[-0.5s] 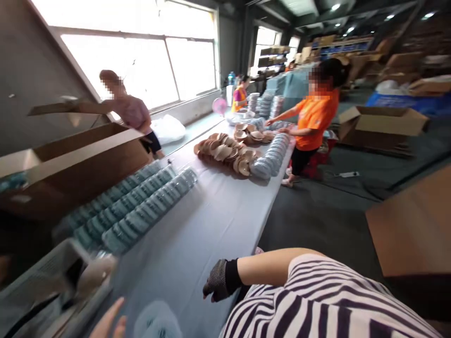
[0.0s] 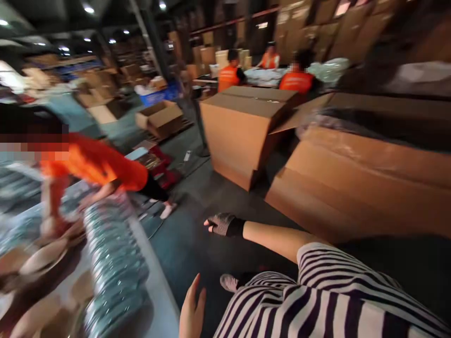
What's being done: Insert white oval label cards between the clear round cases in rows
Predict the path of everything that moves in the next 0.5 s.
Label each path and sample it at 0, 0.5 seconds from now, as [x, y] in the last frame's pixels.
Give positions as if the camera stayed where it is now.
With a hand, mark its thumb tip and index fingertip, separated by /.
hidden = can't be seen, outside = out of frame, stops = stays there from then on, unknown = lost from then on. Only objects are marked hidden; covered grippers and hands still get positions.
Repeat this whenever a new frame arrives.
left hand: [204, 292]/[202, 276] [214, 195]/[216, 195]
right hand: [212, 232]/[207, 228] [253, 178]/[252, 170]

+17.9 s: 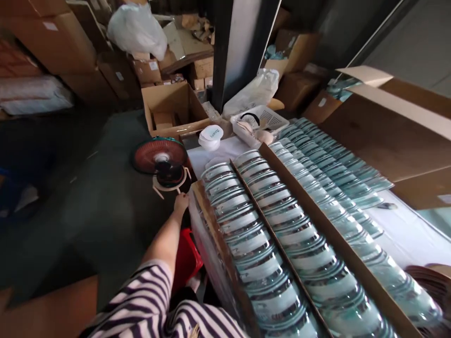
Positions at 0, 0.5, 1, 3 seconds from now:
plastic-wrapped bundle of clear cases: [278, 249] [270, 256] [262, 263] [262, 263]
long cardboard divider strips: [328, 235] [328, 235] [328, 235] [30, 240]

